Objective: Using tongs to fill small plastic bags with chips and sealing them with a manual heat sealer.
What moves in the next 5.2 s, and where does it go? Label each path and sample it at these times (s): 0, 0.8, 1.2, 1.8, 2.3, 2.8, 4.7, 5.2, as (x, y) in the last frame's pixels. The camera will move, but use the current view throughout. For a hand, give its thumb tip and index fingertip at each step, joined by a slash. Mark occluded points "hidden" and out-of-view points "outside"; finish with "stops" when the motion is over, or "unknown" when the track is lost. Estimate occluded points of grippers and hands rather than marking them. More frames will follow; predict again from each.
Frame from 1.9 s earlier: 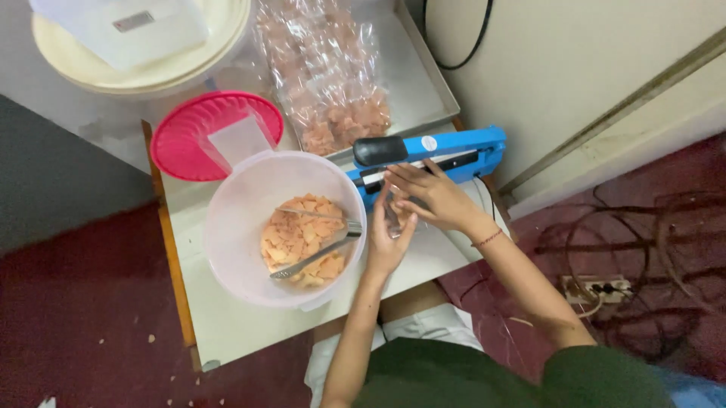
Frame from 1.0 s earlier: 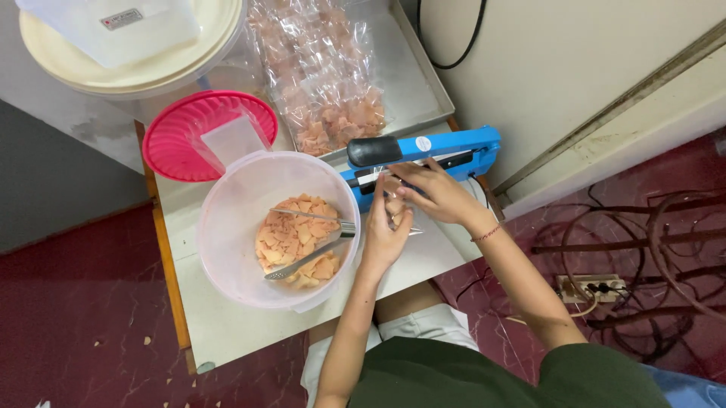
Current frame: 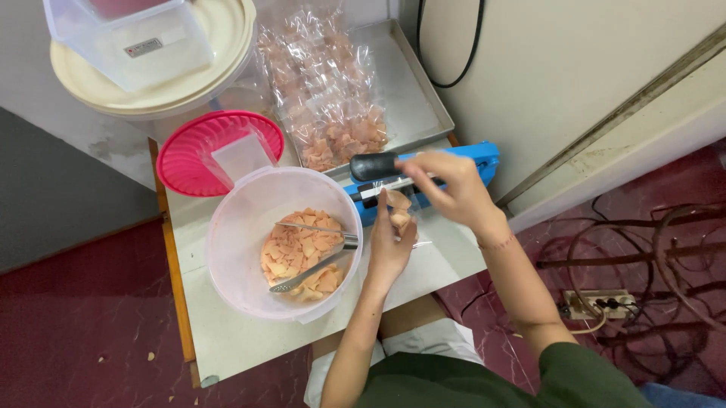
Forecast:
blue manual heat sealer: (423, 177) (425, 183) (423, 179) (422, 177) (428, 179) (427, 177) (414, 165) (411, 164)
left hand: (414, 225)/(383, 193) (412, 220)/(388, 189) (420, 218)/(405, 195) (418, 217)/(400, 191) (413, 216)/(388, 192) (381, 218)/(362, 186) unknown
right hand: (401, 170)/(391, 167) (347, 152)/(338, 149) (345, 153)/(338, 154) (345, 157)/(336, 155) (348, 156)/(338, 155) (345, 157)/(337, 157) (343, 165)/(352, 179) (340, 163)/(344, 174)

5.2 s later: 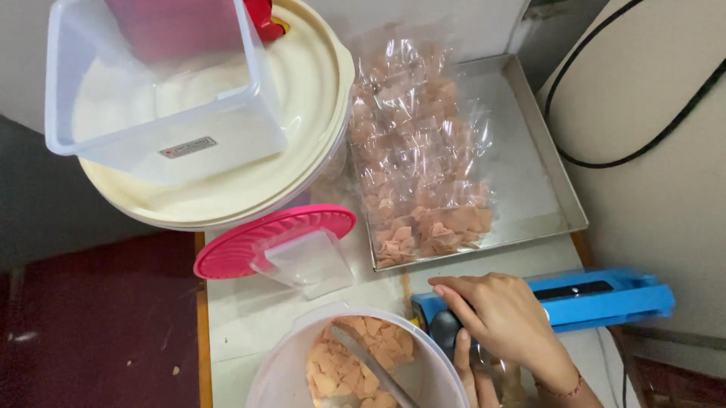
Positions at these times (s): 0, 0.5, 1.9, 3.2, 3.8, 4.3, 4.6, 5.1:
small clear plastic bag of chips: hidden (507, 379) (522, 401) outside outside outside outside outside
blue manual heat sealer: (542, 306) (542, 303) (560, 352) (560, 338) stops
right hand: (439, 288)/(435, 286) (440, 285)/(444, 292) (444, 302)/(439, 278) outside outside outside outside outside

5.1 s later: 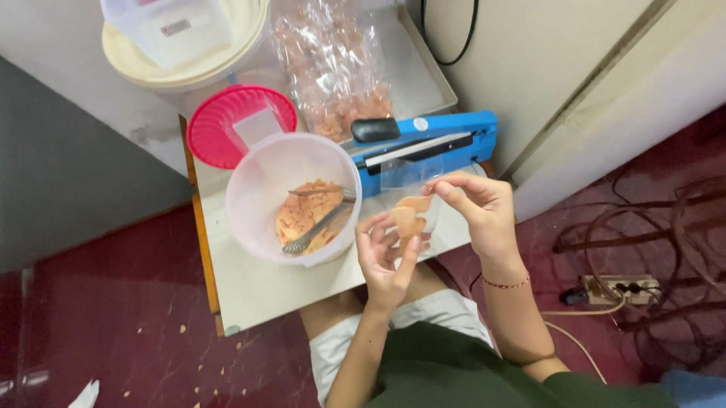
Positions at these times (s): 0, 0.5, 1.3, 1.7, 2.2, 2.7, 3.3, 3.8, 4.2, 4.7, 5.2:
small clear plastic bag of chips: (411, 209) (393, 189) (389, 182) (388, 183) (389, 182) (389, 182) (391, 184) (389, 181) stops
left hand: (420, 240)/(386, 216) (402, 204)/(380, 196) (398, 190)/(376, 183) (397, 189)/(377, 184) (398, 190)/(377, 184) (398, 191)/(379, 185) (396, 188)/(380, 184) (398, 182)/(378, 182) (398, 188)/(375, 182) (401, 191)/(384, 184) (400, 191)/(385, 182)
right hand: (433, 186)/(429, 185) (392, 93)/(387, 92) (361, 118)/(363, 129) (361, 121)/(367, 133) (359, 122)/(369, 136) (359, 117)/(372, 135) (361, 116)/(371, 130) (360, 116)/(372, 132) (359, 116)/(372, 133) (357, 114)/(370, 130) (360, 104)/(369, 120)

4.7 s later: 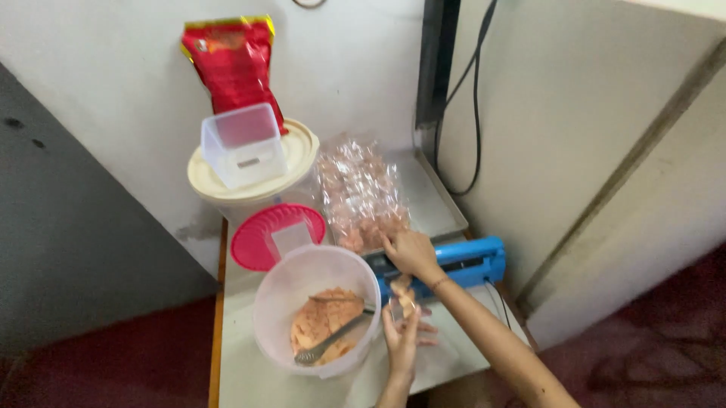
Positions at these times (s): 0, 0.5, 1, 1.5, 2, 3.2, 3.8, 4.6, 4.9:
small clear plastic bag of chips: (404, 297) (405, 297) (415, 314) (421, 320) (441, 317) (415, 216) (416, 223) (422, 217) (414, 216)
left hand: (417, 309)/(401, 300) (417, 309)/(402, 299) (439, 340)/(431, 326) (445, 345)/(438, 324) (449, 370)/(438, 345) (390, 208)/(387, 196) (384, 206)/(388, 201) (402, 198)/(400, 191) (395, 200)/(394, 194)
right hand: (381, 236)/(391, 250) (384, 229)/(391, 242) (412, 214)/(404, 221) (436, 316)/(427, 307) (456, 310)/(453, 305) (427, 215)/(427, 215) (426, 222)/(427, 220) stops

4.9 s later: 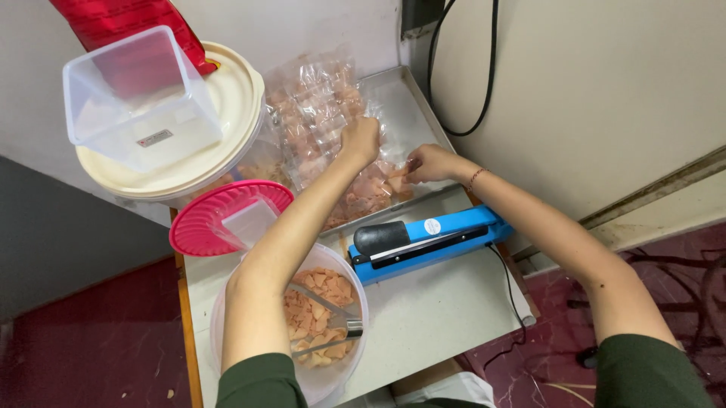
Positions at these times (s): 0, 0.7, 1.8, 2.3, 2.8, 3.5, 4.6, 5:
small clear plastic bag of chips: (396, 178) (395, 173) (401, 211) (401, 211) (405, 183) (403, 181) (399, 173) (399, 173)
left hand: (372, 146)/(370, 137) (373, 144)/(368, 135) (406, 207)/(388, 214) (361, 313)/(359, 304) (349, 223)/(347, 212) (321, 241)/(321, 237) (287, 387)/(284, 366) outside/(299, 364)
right hand: (408, 179)/(408, 173) (402, 178)/(401, 167) (404, 162)/(408, 140) (390, 200)/(387, 174) (417, 177)/(431, 160) (405, 179)/(413, 156) (263, 360)/(247, 343) (216, 230)/(217, 233)

